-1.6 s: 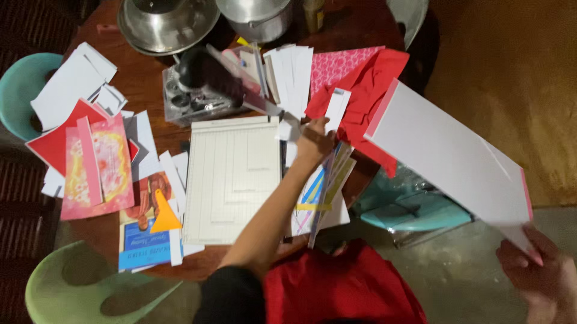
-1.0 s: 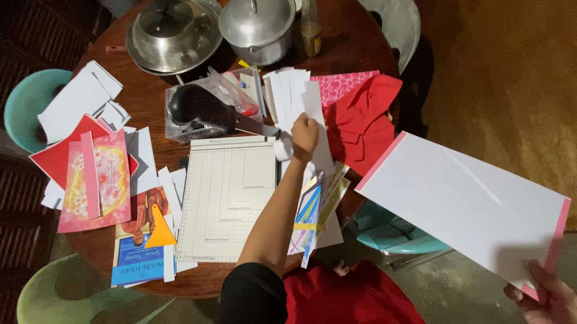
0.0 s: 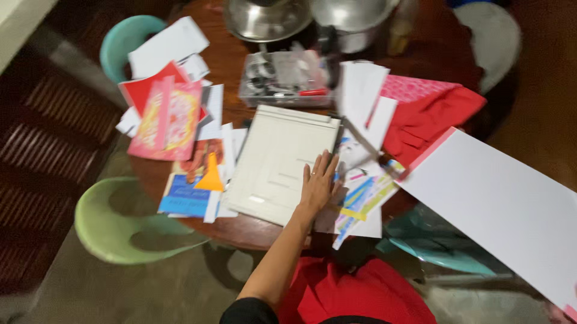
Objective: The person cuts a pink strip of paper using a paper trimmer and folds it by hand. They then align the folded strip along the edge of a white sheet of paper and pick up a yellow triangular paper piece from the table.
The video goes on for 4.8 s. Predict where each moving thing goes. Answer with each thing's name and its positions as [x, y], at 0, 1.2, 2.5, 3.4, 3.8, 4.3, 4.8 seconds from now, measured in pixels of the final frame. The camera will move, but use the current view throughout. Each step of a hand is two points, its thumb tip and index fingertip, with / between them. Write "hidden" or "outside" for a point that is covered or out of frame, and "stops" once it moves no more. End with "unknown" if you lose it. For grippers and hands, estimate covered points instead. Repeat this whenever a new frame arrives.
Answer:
white sheet with pink edges: [500, 207] [439, 201] [209, 154] [199, 142] stops
pink paper strip: [213, 203] [228, 185] [251, 170] [296, 147] [314, 135] [316, 128] [317, 130]
left hand: [331, 179]/[330, 153] [219, 213]/[225, 212] [158, 166]/[161, 158] [287, 174]/[295, 154] [312, 156]/[316, 138] [315, 146]/[319, 128] [315, 144]/[318, 127]
right hand: [541, 268]/[533, 259] [476, 248]/[473, 242] [268, 158]/[275, 143] [320, 159]/[342, 155] [344, 149]/[348, 148] [352, 144]/[349, 147] [357, 148]/[351, 150]

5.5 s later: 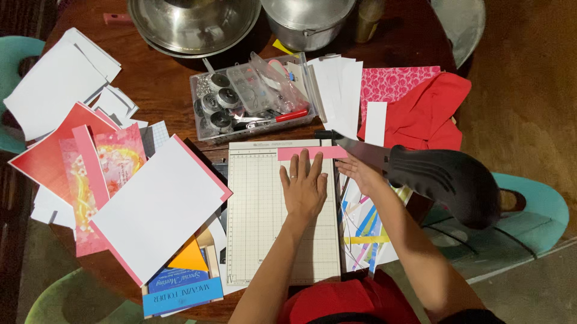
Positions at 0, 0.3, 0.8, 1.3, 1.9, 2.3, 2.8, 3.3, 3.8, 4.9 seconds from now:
pink paper strip: [313, 153] [315, 153] [315, 152] [314, 153] [313, 153] [316, 150] [307, 153] [271, 203] [291, 227] [213, 239]
paper trimmer blade arm with black handle: [406, 167] [406, 167] [406, 167] [406, 167] [406, 167] [406, 167] [374, 296] [360, 272] [282, 247] [282, 247]
left hand: [323, 175]/[319, 154] [325, 175]/[321, 154] [325, 175]/[321, 153] [326, 171]/[322, 150] [324, 171]/[320, 150] [327, 168]/[324, 147] [324, 168]/[323, 149] [294, 207]/[294, 203] [287, 223]/[284, 214] [220, 240]/[225, 224]
right hand: [350, 154]/[341, 158] [354, 155]/[344, 156] [353, 153]/[343, 155] [351, 157]/[340, 159] [349, 155]/[340, 160] [401, 156]/[383, 150] [398, 274]/[395, 258] [502, 268]/[452, 216] [357, 177]/[367, 170] [245, 222]/[242, 217]

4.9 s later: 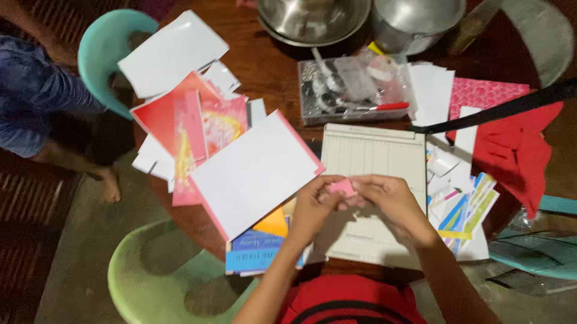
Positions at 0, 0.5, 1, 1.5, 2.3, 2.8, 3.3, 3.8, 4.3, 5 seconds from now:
white sheet with pink edges: [256, 174] [273, 167] [377, 184] [376, 229] [432, 220] [420, 217] [419, 224] [420, 233] [394, 253] [412, 251]
pink paper strip: [343, 188] [269, 212] [355, 263] [344, 236] [366, 268] [361, 272] [362, 269] [369, 268] [376, 296] [379, 299]
left hand: [342, 194]/[346, 182] [266, 219]/[266, 206] [349, 256]/[345, 258] [339, 234]/[338, 233] [364, 258]/[367, 256] [362, 262]/[364, 256] [360, 256]/[367, 247] [355, 278]/[352, 274] [359, 285]/[362, 279] [367, 290]/[364, 281]
right hand: [358, 186]/[350, 184] [292, 189]/[293, 198] [359, 172]/[373, 177] [348, 230]/[332, 205] [385, 271]/[383, 239] [372, 284]/[377, 242] [372, 277]/[369, 259] [381, 277]/[376, 266] [394, 301]/[388, 298] [389, 305]/[387, 305]

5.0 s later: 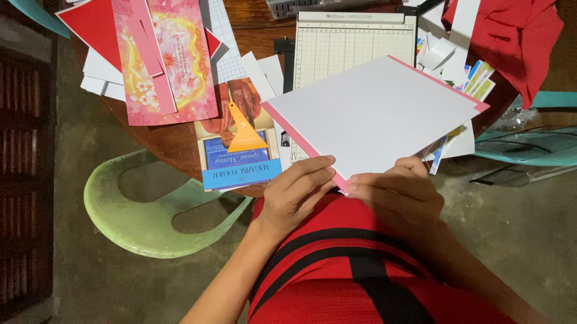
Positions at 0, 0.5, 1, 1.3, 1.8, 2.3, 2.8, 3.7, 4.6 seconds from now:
white sheet with pink edges: [374, 119] [381, 114] [362, 62] [331, 63] [324, 57] [340, 60] [355, 61] [346, 65] [344, 128]
pink paper strip: [345, 186] [345, 171] [294, 122] [276, 108] [270, 110] [276, 116] [280, 119] [272, 103] [261, 77]
left hand: [334, 182]/[329, 172] [335, 171]/[329, 164] [291, 127]/[290, 121] [278, 117]/[274, 105] [273, 115]/[270, 106] [277, 122]/[272, 115] [280, 126]/[276, 120] [274, 118]/[269, 110] [259, 103]/[268, 105]
right hand: [356, 190]/[353, 190] [359, 175]/[355, 168] [297, 125]/[288, 118] [280, 107]/[274, 104] [277, 110]/[266, 105] [291, 118]/[276, 111] [301, 118]/[286, 117] [279, 103]/[273, 98] [265, 76]/[269, 73]

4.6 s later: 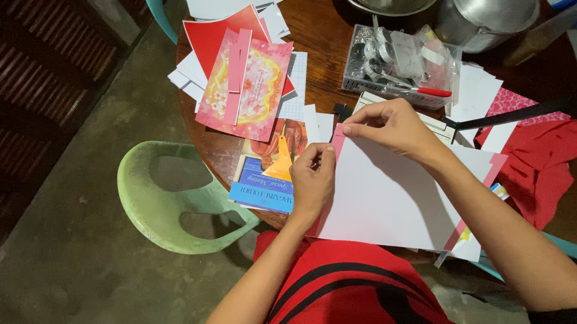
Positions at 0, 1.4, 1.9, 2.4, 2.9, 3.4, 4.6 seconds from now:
white sheet with pink edges: [401, 193] [402, 196] [302, 155] [272, 132] [274, 120] stops
pink paper strip: [341, 131] [335, 135] [399, 120] [433, 129] [436, 170] [439, 167] [426, 164]
left hand: [330, 149]/[333, 153] [323, 152]/[328, 158] [228, 165]/[231, 161] [227, 170]/[221, 166] [432, 161]/[436, 163] [437, 169]/[439, 158] [425, 161]/[414, 158]
right hand: [346, 131]/[347, 130] [341, 135]/[339, 133] [408, 117]/[397, 118] [442, 130]/[431, 130] [449, 171]/[441, 166] [456, 170]/[443, 168] [435, 164]/[431, 161]

